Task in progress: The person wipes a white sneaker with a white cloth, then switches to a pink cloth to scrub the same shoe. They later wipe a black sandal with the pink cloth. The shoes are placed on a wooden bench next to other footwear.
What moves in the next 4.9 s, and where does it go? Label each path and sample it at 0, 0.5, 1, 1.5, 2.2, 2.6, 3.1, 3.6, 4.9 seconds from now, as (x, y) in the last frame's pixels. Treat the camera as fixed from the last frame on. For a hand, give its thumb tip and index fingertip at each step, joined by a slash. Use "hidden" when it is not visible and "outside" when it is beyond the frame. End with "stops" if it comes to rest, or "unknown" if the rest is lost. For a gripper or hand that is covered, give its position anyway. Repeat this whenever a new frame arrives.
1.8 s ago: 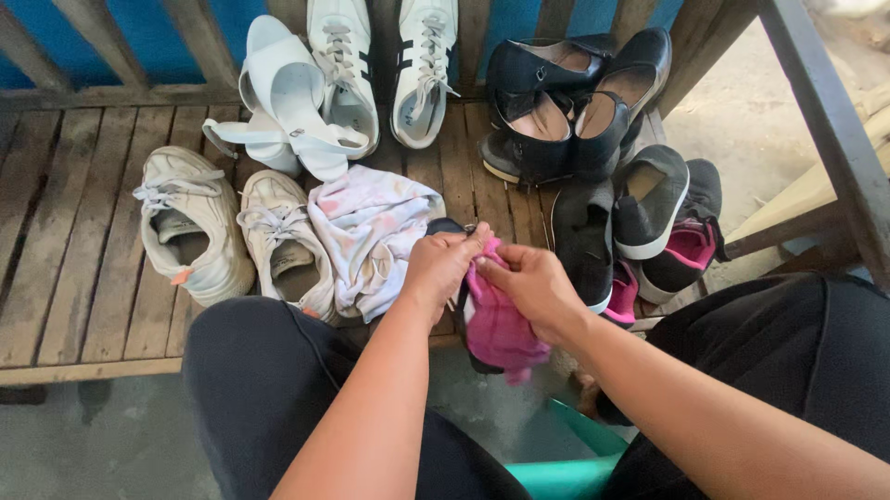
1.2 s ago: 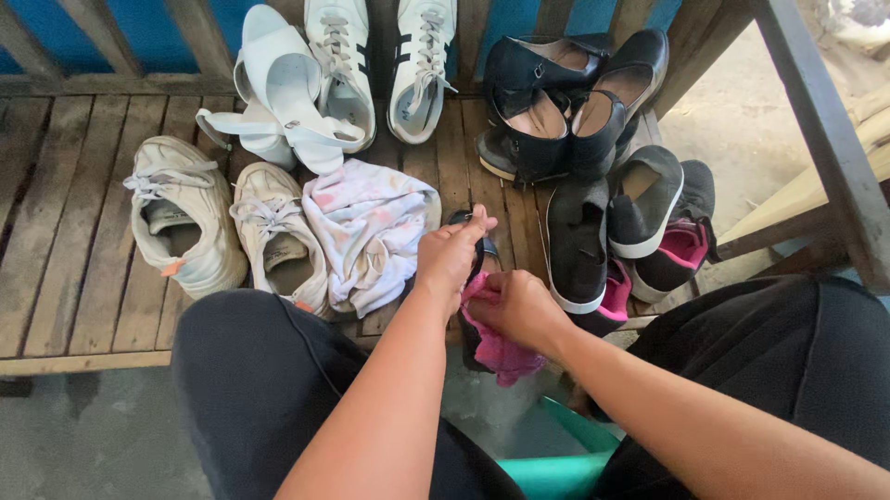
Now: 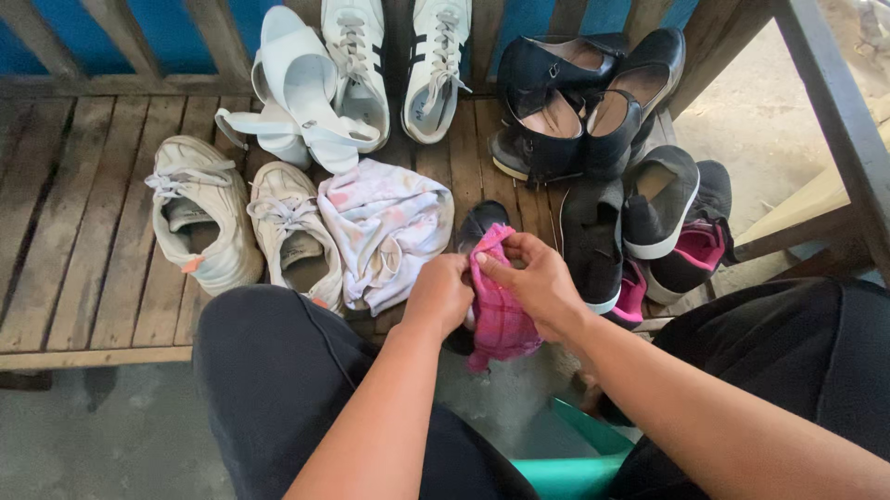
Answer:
pink cloth: (498, 306) (535, 297) (548, 317) (566, 310) (604, 252) (518, 257) (537, 250) (550, 250) (559, 275)
black heeled shoe with strap: (470, 275) (458, 274) (455, 255) (456, 254) (489, 278) (467, 280) (476, 291) (492, 283) (506, 280)
left hand: (467, 284)/(478, 269) (439, 255)/(416, 234) (475, 233)/(469, 238) (435, 212)/(451, 205) (457, 217)/(529, 208) (439, 221)/(511, 212) (449, 216)/(538, 219) (454, 215)/(547, 221) (459, 221)/(554, 220)
right hand: (488, 254)/(491, 243) (551, 235)/(533, 240) (564, 261)/(546, 266) (595, 251)/(569, 244) (657, 219)/(638, 185) (526, 269)/(530, 222) (538, 279)/(522, 224) (559, 274)/(542, 216) (562, 253)/(567, 239)

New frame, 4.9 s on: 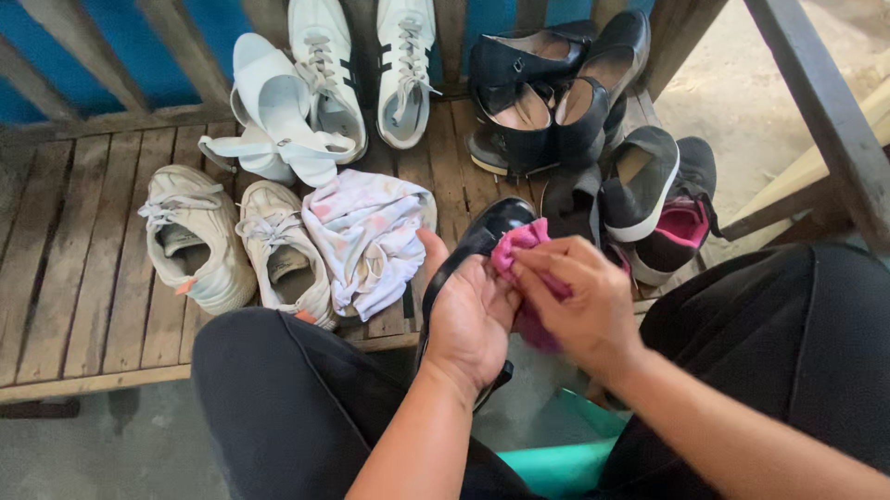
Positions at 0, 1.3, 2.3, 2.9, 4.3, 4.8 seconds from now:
pink cloth: (528, 275) (524, 288) (521, 260) (555, 282) (566, 299) (577, 282)
black heeled shoe with strap: (476, 285) (437, 327) (475, 293) (498, 321) (507, 304) (481, 285)
left hand: (423, 232)/(520, 221) (472, 246)/(528, 240) (428, 247)/(520, 258) (423, 256)/(514, 254) (441, 233)/(523, 234) (534, 239)/(529, 268)
right hand: (529, 254)/(533, 238) (530, 262)/(513, 242) (517, 266)/(518, 252) (527, 242)/(534, 234) (569, 271)/(584, 275) (571, 248)/(589, 247)

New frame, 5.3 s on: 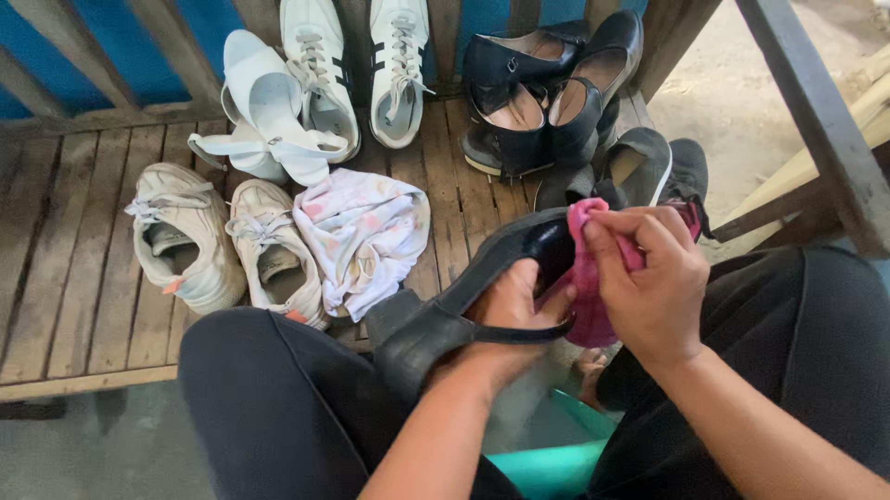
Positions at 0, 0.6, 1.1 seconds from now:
pink cloth: (592, 275) (554, 300) (567, 290)
black heeled shoe with strap: (462, 303) (445, 325) (442, 313)
left hand: (566, 295)/(556, 270) (528, 302)/(536, 281) (534, 290)/(536, 270)
right hand: (579, 232)/(589, 226) (552, 252)/(548, 238) (559, 250)/(557, 236)

